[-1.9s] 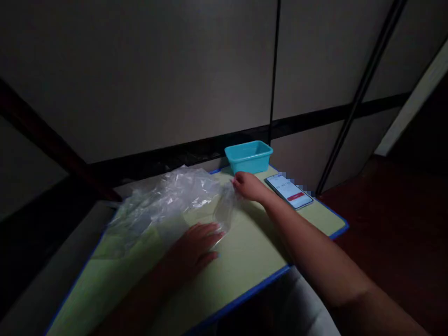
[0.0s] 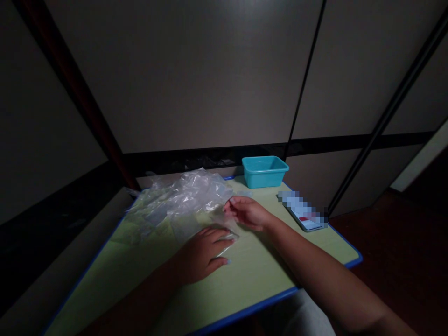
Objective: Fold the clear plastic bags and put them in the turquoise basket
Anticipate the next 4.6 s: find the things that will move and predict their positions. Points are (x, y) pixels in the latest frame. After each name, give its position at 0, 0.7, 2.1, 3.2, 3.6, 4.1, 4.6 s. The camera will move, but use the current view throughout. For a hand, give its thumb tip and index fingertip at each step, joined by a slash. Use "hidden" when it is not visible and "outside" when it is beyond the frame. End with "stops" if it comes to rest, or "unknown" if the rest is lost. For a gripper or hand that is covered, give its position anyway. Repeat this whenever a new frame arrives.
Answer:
clear plastic bag: (225, 227) (215, 240) (214, 240) (210, 250) (209, 252) (208, 250) (204, 252)
left hand: (226, 262)/(238, 243) (224, 261)/(231, 240) (200, 215)/(210, 231) (208, 238)/(208, 231) (210, 241)/(210, 239) (205, 250)/(208, 230) (202, 242)/(204, 232)
right hand: (229, 200)/(226, 208) (237, 249)/(229, 216) (237, 239)/(223, 217) (236, 245)/(218, 227) (237, 244)/(215, 228) (226, 262)/(214, 231) (228, 280)/(210, 247)

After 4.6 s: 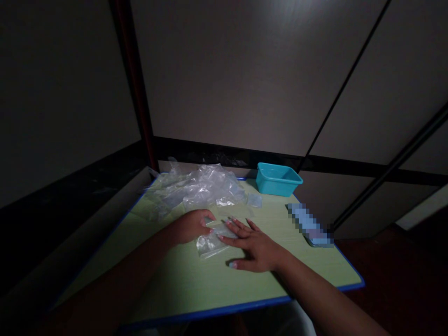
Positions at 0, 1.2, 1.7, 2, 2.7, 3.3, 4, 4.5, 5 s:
clear plastic bag: (214, 242) (216, 239) (213, 242) (213, 241) (215, 242) (220, 242) (223, 239) (233, 232) (227, 239)
left hand: (214, 232)/(215, 223) (206, 219)/(198, 227) (191, 246)/(193, 237) (195, 238)/(195, 236) (207, 237)/(203, 235) (219, 237)/(222, 209) (223, 248)/(227, 217) (222, 248)/(226, 221) (223, 250)/(225, 222)

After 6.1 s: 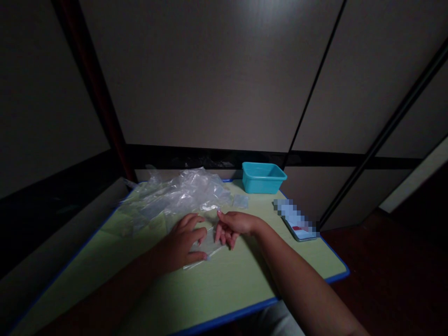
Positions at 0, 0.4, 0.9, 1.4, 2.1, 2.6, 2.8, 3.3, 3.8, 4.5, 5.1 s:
clear plastic bag: (208, 245) (208, 243) (204, 248) (202, 250) (203, 246) (206, 246) (208, 243) (209, 242) (210, 238) (210, 235) (208, 220)
left hand: (202, 259)/(197, 247) (203, 260)/(198, 247) (204, 265)/(194, 248) (190, 278)/(185, 253) (197, 228)/(195, 232) (202, 244)/(203, 234) (203, 241)/(203, 241) (206, 254)/(204, 257) (205, 258)/(208, 255) (213, 247)/(215, 215) (210, 230)/(215, 213)
right hand: (214, 211)/(216, 245) (228, 198)/(230, 180) (208, 247)/(205, 221) (214, 257)/(208, 220) (220, 210)/(214, 208) (215, 236)/(210, 214) (221, 208)/(220, 207) (227, 205)/(224, 206) (221, 207)/(216, 212) (217, 212)/(212, 220) (227, 195)/(216, 199)

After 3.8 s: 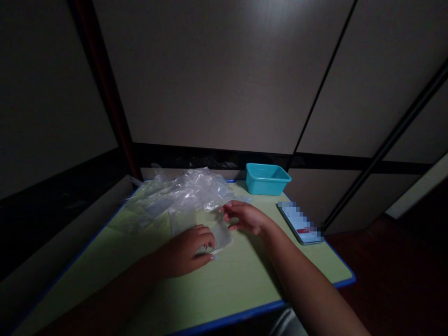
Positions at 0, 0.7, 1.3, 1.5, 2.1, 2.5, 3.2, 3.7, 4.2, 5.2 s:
clear plastic bag: (216, 237) (216, 234) (214, 219) (214, 218) (210, 220) (205, 220) (218, 233) (224, 240) stops
left hand: (210, 256)/(213, 253) (218, 245)/(220, 214) (215, 229)/(220, 212) (217, 228)/(219, 209) (210, 223)/(216, 217) (203, 217)/(212, 209) (214, 228)/(220, 228) (210, 223)/(208, 225) (211, 242)/(216, 230) (207, 250)/(219, 227)
right hand: (227, 206)/(221, 211) (222, 211)/(217, 219) (233, 194)/(222, 199) (236, 191)/(223, 197) (243, 185)/(228, 193) (238, 191)/(235, 192) (228, 208)/(233, 215) (234, 219)/(238, 222) (230, 217)/(238, 219) (227, 219)/(230, 219)

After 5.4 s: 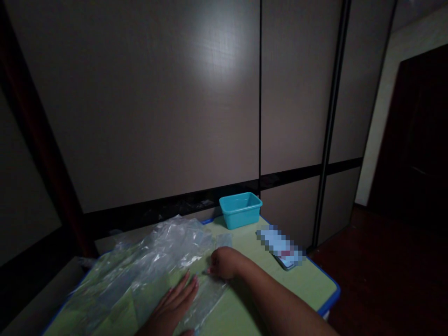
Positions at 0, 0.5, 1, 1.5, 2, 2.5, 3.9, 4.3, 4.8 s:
clear plastic bag: (205, 301) (198, 307) (196, 310) (197, 305) (198, 302) (198, 305) (205, 305) (210, 297) (210, 294)
left hand: (186, 334)/(194, 289) (182, 319)/(183, 273) (165, 289)/(168, 262) (181, 305)/(189, 283) (186, 324)/(194, 286) (184, 326)/(194, 298) (189, 322)/(193, 308) (203, 334)/(209, 305) (204, 333)/(211, 313)
right hand: (205, 276)/(213, 277) (203, 279)/(211, 278) (203, 284)/(209, 275) (203, 285)/(210, 274) (206, 281)/(210, 274) (209, 288)/(209, 275) (212, 274)/(215, 267) (221, 276)/(230, 269) (219, 282)/(226, 269)

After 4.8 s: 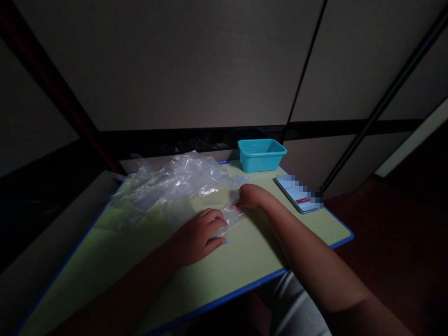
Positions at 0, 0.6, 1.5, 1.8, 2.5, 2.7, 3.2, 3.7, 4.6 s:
left hand: (225, 239)/(230, 229) (225, 241)/(230, 231) (222, 243)/(229, 231) (223, 243)/(230, 230) (217, 231)/(222, 215) (217, 231)/(222, 212) (218, 235)/(220, 211) (218, 235)/(227, 216) (218, 236)/(229, 226)
right hand: (235, 210)/(241, 202) (234, 209)/(238, 202) (225, 204)/(230, 210) (219, 208)/(228, 210) (234, 205)/(236, 203) stops

